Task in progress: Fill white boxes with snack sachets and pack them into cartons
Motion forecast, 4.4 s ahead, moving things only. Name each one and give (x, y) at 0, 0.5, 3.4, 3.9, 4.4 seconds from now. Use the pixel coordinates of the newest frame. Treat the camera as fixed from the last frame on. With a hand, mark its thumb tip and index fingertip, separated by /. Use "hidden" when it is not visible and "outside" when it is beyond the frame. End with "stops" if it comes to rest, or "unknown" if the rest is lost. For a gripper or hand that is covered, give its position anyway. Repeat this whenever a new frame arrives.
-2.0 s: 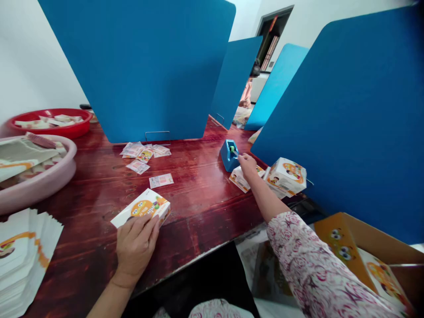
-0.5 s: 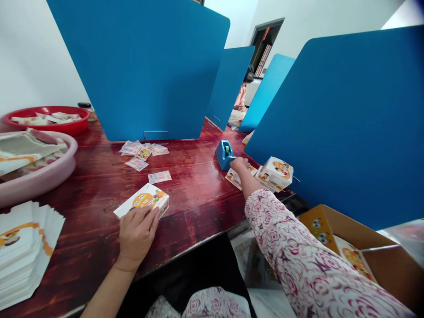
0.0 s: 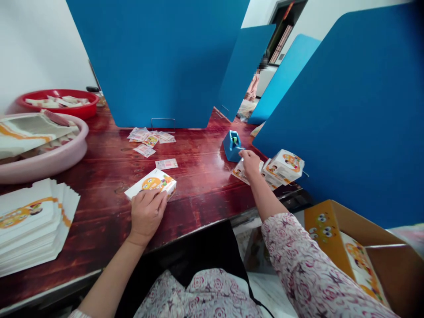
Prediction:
white snack box with orange print: (152, 185) (151, 189) (265, 155) hidden hidden
strip of clear tape: (239, 148) (167, 198) hidden hidden hidden
left hand: (163, 196)/(165, 195) (159, 200)/(161, 198) (241, 156)/(235, 153) (133, 203)/(139, 198) (6, 266)/outside
right hand: (242, 153)/(238, 154) (171, 192)/(175, 199) (226, 186)/(219, 195) (220, 188)/(220, 194) (219, 190)/(218, 194)

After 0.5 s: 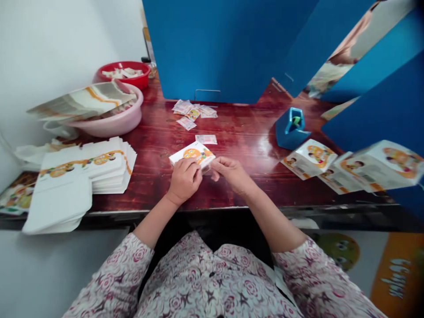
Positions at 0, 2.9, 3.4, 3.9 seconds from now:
white snack box with orange print: (193, 156) (355, 140) hidden hidden
left hand: (199, 169)/(201, 167) (309, 137)/(298, 133) (177, 166)/(181, 163) (101, 187)/(92, 175)
right hand: (213, 163)/(215, 171) (276, 171)/(263, 180) (267, 172)/(263, 178) (264, 174)/(261, 179)

